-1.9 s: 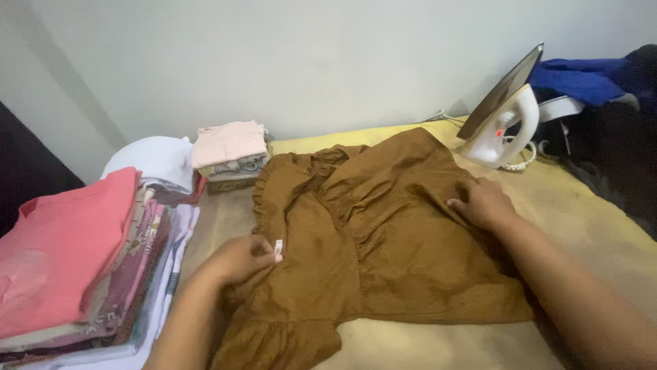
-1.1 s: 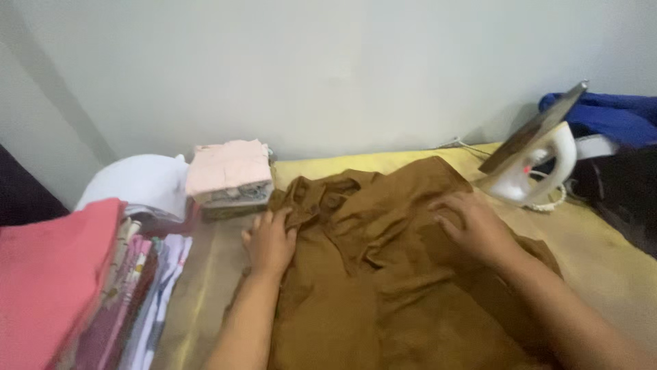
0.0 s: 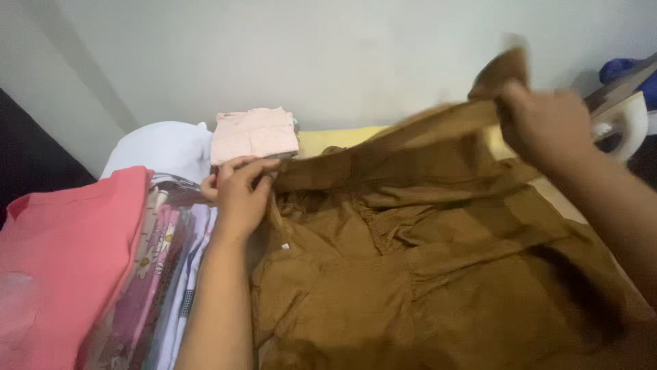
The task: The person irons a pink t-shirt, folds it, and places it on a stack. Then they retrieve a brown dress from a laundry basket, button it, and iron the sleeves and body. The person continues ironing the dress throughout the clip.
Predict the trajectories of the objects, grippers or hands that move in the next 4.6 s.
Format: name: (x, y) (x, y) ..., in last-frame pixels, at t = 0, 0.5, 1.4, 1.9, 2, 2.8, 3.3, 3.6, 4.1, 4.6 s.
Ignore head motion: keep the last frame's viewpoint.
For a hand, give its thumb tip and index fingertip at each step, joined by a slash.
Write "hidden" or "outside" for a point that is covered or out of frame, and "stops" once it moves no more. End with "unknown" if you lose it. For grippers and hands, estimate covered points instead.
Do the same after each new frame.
brown button-up dress: (421, 257) (435, 268) (430, 272) (429, 276) (429, 275) (429, 270) stops
left hand: (272, 179)/(278, 167) (291, 249)/(301, 239) (333, 298)/(318, 276) (335, 291)/(327, 280) (334, 290)/(327, 279) (334, 283)/(327, 270) (337, 279)/(329, 269) (335, 273)/(326, 267) (336, 276)/(329, 269) (334, 282)/(329, 273)
right hand: (505, 116)/(507, 104) (563, 227)/(567, 226) (348, 255)/(348, 246) (342, 278)/(341, 266) (341, 278)/(341, 268) (344, 265)/(342, 264) (344, 264)/(340, 266) (343, 275)/(335, 268) (347, 277)/(340, 269) (350, 273)/(341, 268)

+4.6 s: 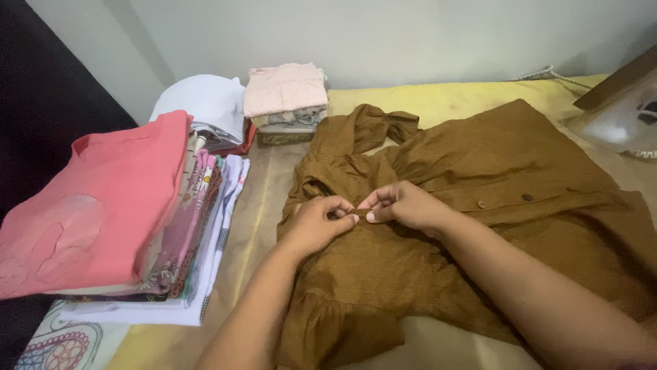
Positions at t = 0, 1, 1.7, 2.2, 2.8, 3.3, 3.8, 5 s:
left hand: (354, 221)/(350, 215) (353, 220)/(349, 214) (356, 222)/(346, 201) (351, 221)/(346, 212) (389, 211)/(388, 211) (385, 215)/(384, 213) (391, 215)/(385, 203) (391, 225)/(384, 203)
right hand: (370, 217)/(362, 212) (372, 216)/(364, 214) (361, 217)/(360, 215) (395, 225)/(400, 215) (397, 227)/(400, 216) (398, 224)/(399, 213) (399, 223)/(398, 210) (397, 215)/(398, 216)

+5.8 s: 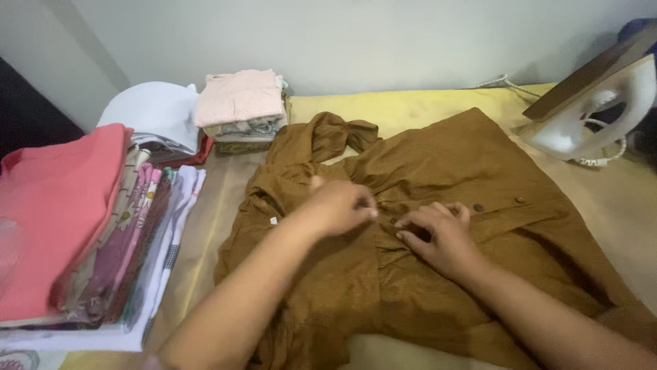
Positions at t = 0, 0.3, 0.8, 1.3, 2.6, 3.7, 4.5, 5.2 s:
brown button-up dress: (398, 228) (396, 234) (397, 235) (397, 234) (400, 237) (404, 239) stops
left hand: (373, 217)/(369, 218) (391, 220)/(390, 218) (393, 223)/(393, 217) (397, 221)/(390, 208) (394, 238)/(391, 222) (440, 218)/(437, 214) (437, 227)/(435, 212) (444, 232)/(435, 218)
right hand: (401, 238)/(402, 227) (402, 239)/(403, 229) (404, 231)/(405, 218) (404, 229)/(403, 218) (440, 233)/(444, 221) (449, 225)/(451, 210) (451, 227)/(447, 216) (455, 223)/(462, 218)

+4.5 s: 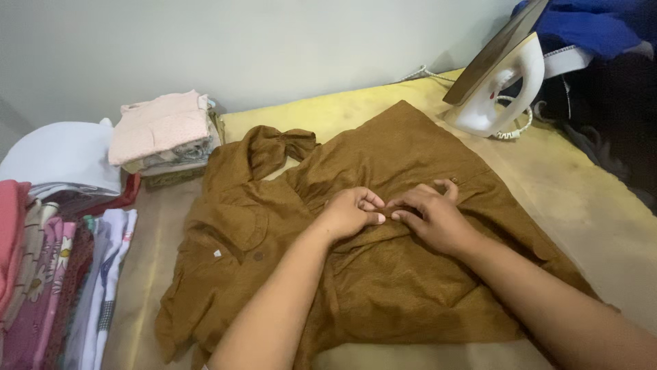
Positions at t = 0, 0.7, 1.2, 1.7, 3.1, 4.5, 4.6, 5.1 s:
left hand: (383, 220)/(380, 206) (390, 224)/(381, 211) (391, 215)/(379, 208) (415, 197)/(413, 194) (421, 182)/(418, 188) (421, 203)/(416, 193) (421, 203)/(417, 194) (422, 201)/(415, 198)
right hand: (395, 218)/(391, 207) (398, 213)/(405, 207) (436, 209)/(432, 200) (434, 205)/(427, 197) (441, 198)/(438, 189) (432, 197)/(431, 191) (431, 197)/(430, 193) (438, 202)/(448, 193)

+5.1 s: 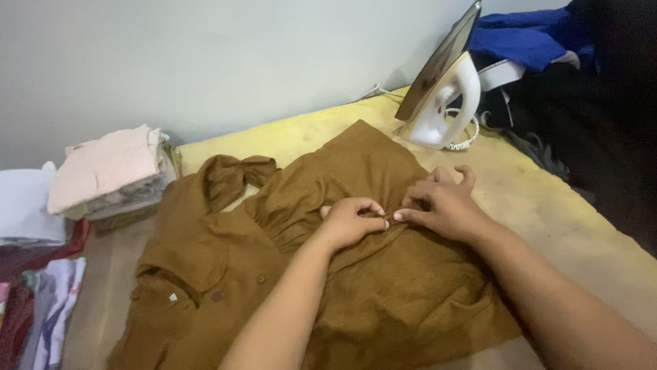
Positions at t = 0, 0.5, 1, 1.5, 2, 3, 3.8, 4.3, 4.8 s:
left hand: (384, 222)/(379, 218) (381, 218)/(372, 223) (409, 196)/(409, 195) (409, 209)/(410, 203) (402, 205)/(405, 201) (414, 196)/(410, 190) (415, 195)/(411, 196) (247, 189)/(240, 183) (186, 253)/(182, 258)
right hand: (399, 221)/(409, 211) (422, 211)/(421, 206) (424, 215)/(420, 204) (421, 214)/(419, 203) (422, 212)/(420, 206) (425, 192)/(420, 188) (426, 192)/(424, 192) (432, 191)/(433, 181) (414, 341)/(400, 306)

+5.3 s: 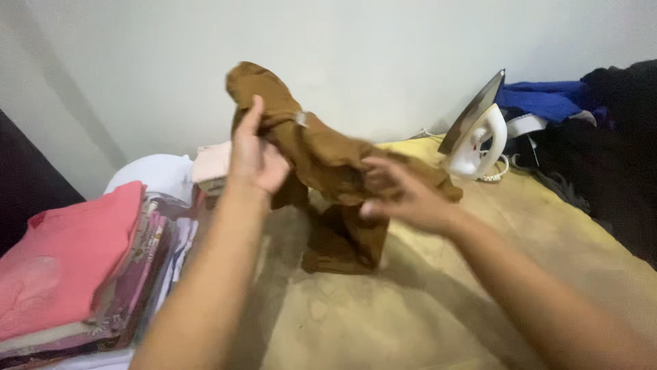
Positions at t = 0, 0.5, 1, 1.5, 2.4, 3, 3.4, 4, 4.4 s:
brown button-up dress: (339, 175) (339, 181) (296, 112) (340, 118) (364, 124) (343, 178) (349, 172) stops
left hand: (256, 96)/(286, 97) (238, 121)/(267, 120) (145, 53)/(177, 27) outside (251, 83)/(266, 76) (389, 175)/(389, 169) (441, 197)/(438, 207) (407, 183)/(418, 186) (429, 190)/(432, 194)
right hand: (370, 210)/(378, 168) (362, 227)/(363, 203) (517, 123)/(507, 123) (381, 233)/(380, 193) (490, 166)/(480, 151) (464, 205)/(467, 202) (451, 211)/(457, 202) (452, 201)/(455, 201) (441, 211)/(442, 198)

